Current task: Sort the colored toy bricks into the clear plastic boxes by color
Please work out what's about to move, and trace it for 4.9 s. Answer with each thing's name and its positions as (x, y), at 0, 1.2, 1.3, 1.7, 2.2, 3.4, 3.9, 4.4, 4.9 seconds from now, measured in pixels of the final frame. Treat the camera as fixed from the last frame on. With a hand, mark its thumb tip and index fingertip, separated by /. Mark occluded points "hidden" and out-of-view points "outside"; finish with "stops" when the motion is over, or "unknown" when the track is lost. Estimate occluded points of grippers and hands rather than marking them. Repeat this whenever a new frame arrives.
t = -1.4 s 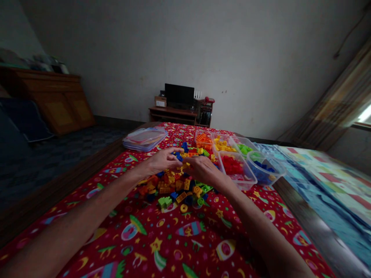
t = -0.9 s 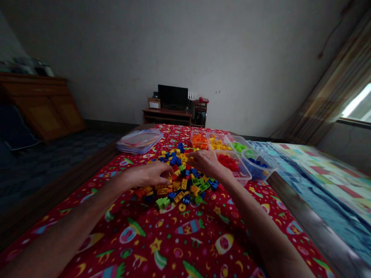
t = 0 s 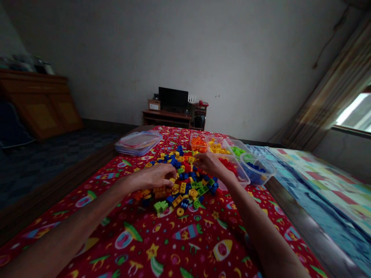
red toy bricks: hidden hidden hidden hidden hidden (188, 168) (185, 163) (227, 164) hidden
left hand: (172, 183)/(174, 180) (176, 174)/(178, 170) (174, 173)/(178, 165) (175, 171)/(181, 160) (186, 171)/(188, 166) (174, 174)/(174, 174) (180, 166)/(176, 172) (156, 159)/(155, 159) (169, 163)/(170, 162)
right hand: (195, 163)/(198, 166) (186, 175)/(187, 180) (180, 186)/(184, 183) (185, 183)/(183, 176) (186, 175)/(183, 169) (188, 171)/(187, 169) (184, 166)/(182, 164) (229, 161)/(227, 158) (194, 173)/(192, 173)

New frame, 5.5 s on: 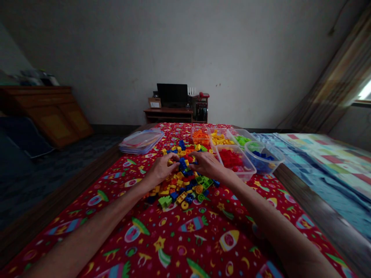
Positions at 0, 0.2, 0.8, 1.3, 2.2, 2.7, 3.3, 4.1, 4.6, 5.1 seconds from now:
pile of mixed toy bricks: (180, 178) (180, 178) (180, 178) (180, 178) (180, 178) (180, 178) (180, 178) (180, 178) (184, 170) (188, 175)
blue toy brick: (183, 163) (183, 164) (208, 142) hidden hidden hidden hidden hidden hidden hidden
bunch of blue toy bricks: hidden hidden hidden hidden hidden (194, 153) (196, 155) (240, 132) hidden hidden
left hand: (180, 163)/(179, 161) (184, 165)/(181, 162) (177, 154)/(178, 156) (172, 167)/(174, 164) (182, 168)/(185, 163) (186, 157)/(184, 164) (192, 162)/(192, 164) (180, 170)/(187, 155) (202, 202)/(213, 193) (189, 175)/(190, 170)
right hand: (191, 166)/(188, 158) (188, 168)/(186, 162) (209, 146)/(209, 141) (258, 138)/(258, 138) (195, 169)/(190, 162) (193, 159)/(188, 152) (193, 159)/(187, 156) (240, 136)/(237, 134) (255, 136)/(252, 135) (213, 153)/(211, 157)

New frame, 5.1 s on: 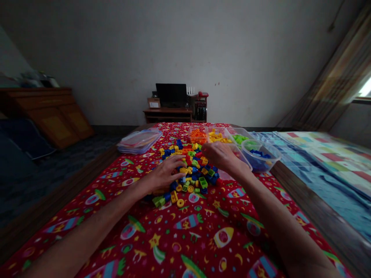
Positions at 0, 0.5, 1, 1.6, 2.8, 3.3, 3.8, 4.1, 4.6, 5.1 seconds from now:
yellow toy bricks: hidden hidden hidden hidden hidden (185, 163) (188, 159) (194, 149) hidden hidden
left hand: (185, 174)/(186, 169) (158, 160)/(160, 159) (151, 178)/(151, 165) (183, 176)/(181, 160) (190, 165)/(191, 164) (187, 159)/(185, 157) (185, 147)/(195, 150) (178, 142)/(181, 139) (174, 151)/(176, 150) (169, 163)/(171, 159)
right hand: (208, 152)/(207, 156) (156, 222)/(147, 215) (189, 166)/(185, 159) (204, 154)/(202, 159) (202, 162)/(195, 155) (193, 171)/(192, 173) (188, 166)/(184, 158) (194, 160)/(193, 160) (212, 130)/(214, 125) (177, 156)/(170, 154)

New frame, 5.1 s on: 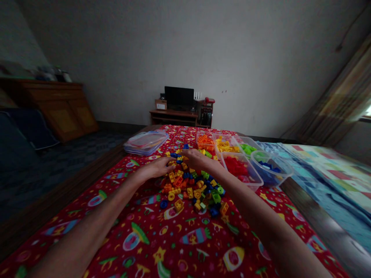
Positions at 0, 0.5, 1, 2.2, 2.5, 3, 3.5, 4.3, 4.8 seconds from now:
yellow toy bricks: hidden hidden hidden (190, 161) (201, 159) hidden hidden hidden hidden
left hand: (178, 169)/(179, 165) (178, 169)/(180, 163) (175, 166)/(179, 162) (186, 154)/(185, 149) (183, 156)/(185, 155) (173, 157)/(176, 155) (176, 161)/(177, 156) (191, 179)/(194, 174) (191, 176)/(194, 174)
right hand: (186, 161)/(178, 159) (199, 166)/(191, 167) (191, 179)/(188, 178) (194, 168)/(188, 162) (205, 162)/(201, 159) (226, 137)/(224, 133) (215, 167)/(215, 171) (208, 183)/(206, 180) (208, 176)/(207, 175)

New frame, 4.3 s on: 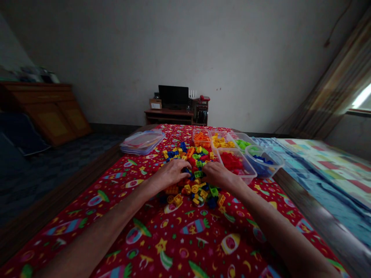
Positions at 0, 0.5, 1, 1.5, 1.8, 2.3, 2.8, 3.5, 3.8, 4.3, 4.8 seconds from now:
blue toy brick: (185, 170) (186, 168) (198, 162) (246, 137) hidden hidden hidden hidden hidden hidden hidden
blue toy brick: hidden hidden hidden hidden (189, 162) (197, 159) (252, 138) hidden hidden hidden hidden
left hand: (188, 175)/(191, 170) (188, 171)/(191, 170) (197, 163)/(194, 166) (195, 162)/(191, 162) (196, 167)/(193, 160) (201, 163)/(194, 152) (211, 186)/(215, 177) (201, 180)/(204, 180) (184, 161)/(184, 164) (177, 166)/(184, 159) (185, 162)/(186, 157)
right hand: (205, 178)/(203, 175) (205, 171)/(203, 170) (195, 170)/(191, 162) (244, 140)/(240, 136) (259, 142)/(257, 139) (199, 167)/(196, 165) (252, 140)/(251, 138) (215, 157)/(212, 160) (200, 164)/(198, 165) (197, 161)/(192, 162) (197, 162)/(188, 162)

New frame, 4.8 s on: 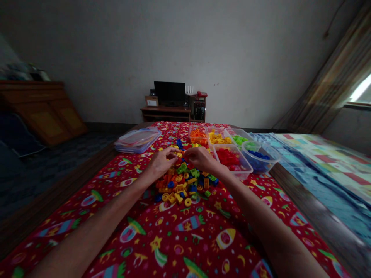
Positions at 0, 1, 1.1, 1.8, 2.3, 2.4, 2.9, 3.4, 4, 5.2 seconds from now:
red toy brick: (186, 156) (225, 143) hidden hidden hidden hidden hidden hidden hidden hidden
red toy bricks: hidden hidden hidden (185, 155) (189, 159) (187, 159) (181, 159) (185, 154) (223, 145) hidden
left hand: (180, 159)/(180, 154) (178, 165)/(182, 161) (178, 165)/(182, 160) (183, 155)/(183, 151) (178, 162)/(182, 156) (177, 161)/(182, 157) (177, 163)/(183, 159) (177, 158)/(176, 151) (158, 154)/(159, 151) unknown
right hand: (191, 159)/(183, 159) (224, 142)/(222, 140) (226, 144)/(225, 141) (185, 158)/(184, 157) (191, 159)/(188, 159) (190, 161)/(185, 160) (187, 163)/(181, 161) (185, 158)/(183, 153) (222, 141)/(220, 135) (216, 138)/(212, 136)

